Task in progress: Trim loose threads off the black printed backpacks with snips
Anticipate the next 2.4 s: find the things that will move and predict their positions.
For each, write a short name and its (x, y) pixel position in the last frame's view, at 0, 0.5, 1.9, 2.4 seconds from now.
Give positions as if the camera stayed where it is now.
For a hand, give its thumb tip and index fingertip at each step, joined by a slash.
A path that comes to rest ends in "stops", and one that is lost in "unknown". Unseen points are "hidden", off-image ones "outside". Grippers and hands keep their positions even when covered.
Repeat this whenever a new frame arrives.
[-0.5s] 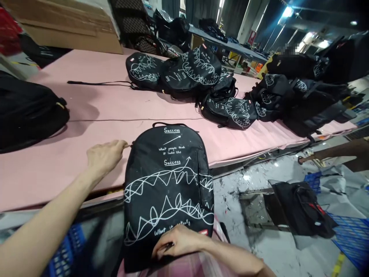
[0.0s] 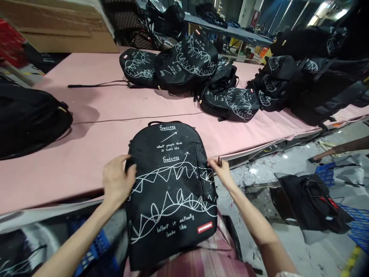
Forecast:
black backpack with white print: (171, 192) (172, 185) (169, 190) (166, 182)
small black thread snips: (219, 162) (204, 136) (212, 159) (210, 200)
left hand: (145, 165)/(145, 156) (206, 171)/(206, 159) (198, 134)/(193, 138) (182, 219)/(190, 216)
right hand: (208, 160)/(205, 162) (198, 138)/(201, 142) (203, 161)/(201, 161) (208, 205)/(206, 195)

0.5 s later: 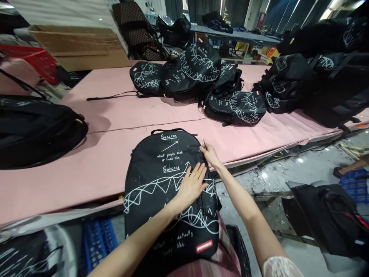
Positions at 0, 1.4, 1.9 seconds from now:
black backpack with white print: (171, 199) (167, 203) (164, 196)
small black thread snips: (205, 145) (214, 169) (211, 217)
left hand: (207, 184)/(208, 170) (200, 143)/(195, 147) (179, 240)/(187, 235)
right hand: (199, 148)/(203, 152) (204, 172)/(202, 172) (208, 222)/(206, 210)

